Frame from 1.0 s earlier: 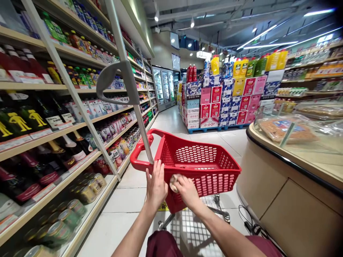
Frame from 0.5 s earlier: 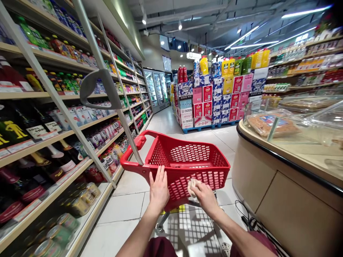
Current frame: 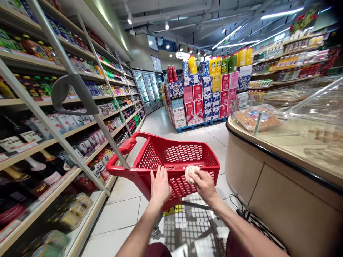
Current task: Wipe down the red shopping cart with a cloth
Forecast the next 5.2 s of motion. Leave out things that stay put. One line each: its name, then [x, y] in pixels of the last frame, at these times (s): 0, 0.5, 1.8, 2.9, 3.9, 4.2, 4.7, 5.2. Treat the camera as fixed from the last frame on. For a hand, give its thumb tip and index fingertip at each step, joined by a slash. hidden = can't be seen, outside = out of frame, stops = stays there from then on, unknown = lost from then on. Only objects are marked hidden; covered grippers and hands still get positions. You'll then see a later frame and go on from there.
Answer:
small white cloth: [191, 173] [200, 172] [193, 169] [203, 170] [210, 167] [198, 168] [206, 166] [186, 174]
left hand: [167, 185]/[166, 169] [167, 186]/[167, 169] [169, 188]/[167, 170] [170, 191]/[169, 172] [170, 191]/[171, 173] [171, 191]/[172, 174] [173, 191]/[172, 174] [176, 192]/[172, 174]
right hand: [193, 181]/[189, 177] [203, 180]/[200, 178] [202, 174]/[194, 169] [212, 177]/[203, 168] [210, 175]/[200, 165] [206, 175]/[197, 167] [207, 174]/[198, 165] [201, 176]/[191, 169]

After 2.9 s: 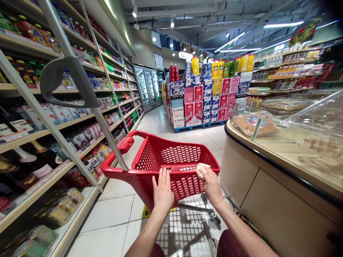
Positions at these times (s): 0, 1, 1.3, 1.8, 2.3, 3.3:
small white cloth: [201, 171] [209, 168] [197, 169] [205, 167] [184, 174] [201, 167]
left hand: [168, 190]/[168, 171] [168, 190]/[169, 172] [169, 190]/[171, 173] [170, 190]/[170, 173] [174, 192]/[171, 173] [158, 189]/[157, 170]
right hand: [209, 178]/[201, 168] [208, 176]/[199, 166] [204, 176]/[196, 168] [205, 175]/[197, 166] [199, 176]/[190, 170] [200, 173]/[191, 164]

